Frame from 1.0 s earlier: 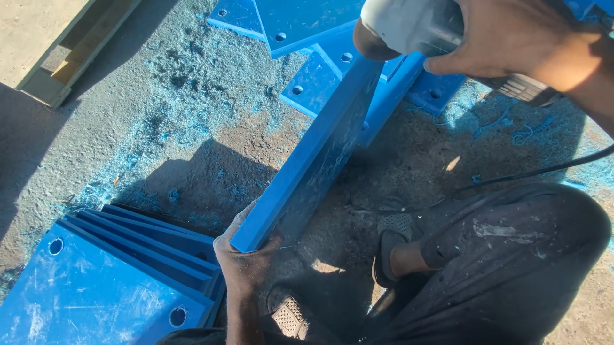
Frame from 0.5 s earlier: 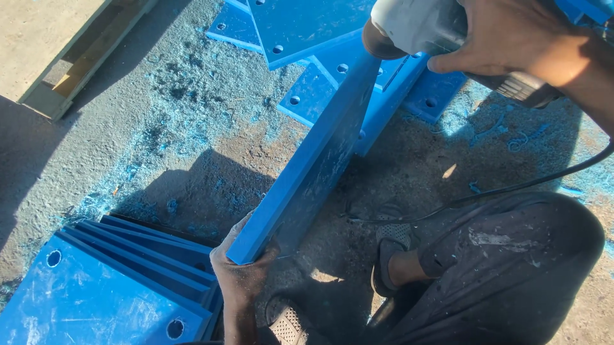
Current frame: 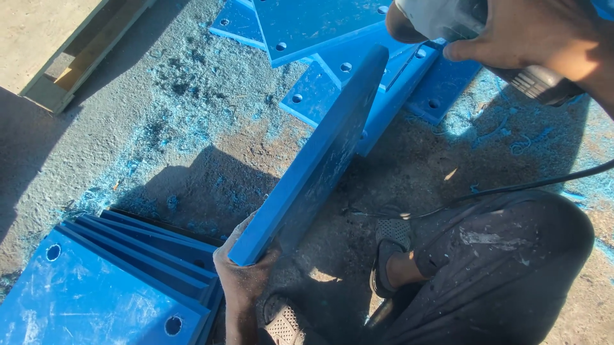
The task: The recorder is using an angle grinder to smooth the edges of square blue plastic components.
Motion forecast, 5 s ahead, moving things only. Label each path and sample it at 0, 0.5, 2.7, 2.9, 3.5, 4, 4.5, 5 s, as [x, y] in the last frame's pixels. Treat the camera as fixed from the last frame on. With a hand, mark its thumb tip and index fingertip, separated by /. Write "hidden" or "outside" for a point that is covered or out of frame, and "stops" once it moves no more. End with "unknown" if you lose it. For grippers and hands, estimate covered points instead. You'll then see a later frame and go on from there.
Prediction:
square blue plastic plate: [315, 168] [314, 167] [325, 165] [320, 160] [318, 147] [323, 140] [290, 194] [317, 190]
corded angle grinder: [470, 24] [452, 32] hidden [481, 26] [536, 149] [563, 192] [553, 158] [510, 158]
left hand: [275, 242]/[260, 213] [277, 245]/[261, 212] [282, 241]/[269, 220] [283, 234]/[260, 223] [270, 219]/[223, 225] [332, 118]/[300, 80] [391, 147]/[372, 109] [235, 245]/[185, 231]
right hand: [455, 60]/[483, 5] [431, 62]/[462, 10] unknown

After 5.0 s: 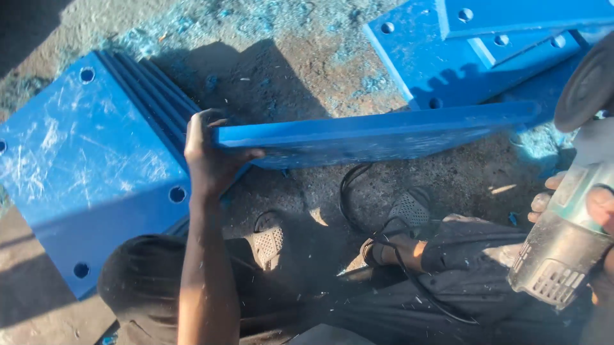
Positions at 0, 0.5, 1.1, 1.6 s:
square blue plastic plate: [369, 137] [360, 148] [344, 144] [339, 138]
corded angle grinder: [580, 196] [325, 136] [472, 144] outside
left hand: [267, 152]/[227, 116] [275, 147]/[255, 126] [265, 150]/[244, 133] [255, 155]/[236, 137]
right hand: [586, 200]/[545, 191] [321, 174]/[342, 110] [452, 179]/[495, 128] [584, 156]/outside

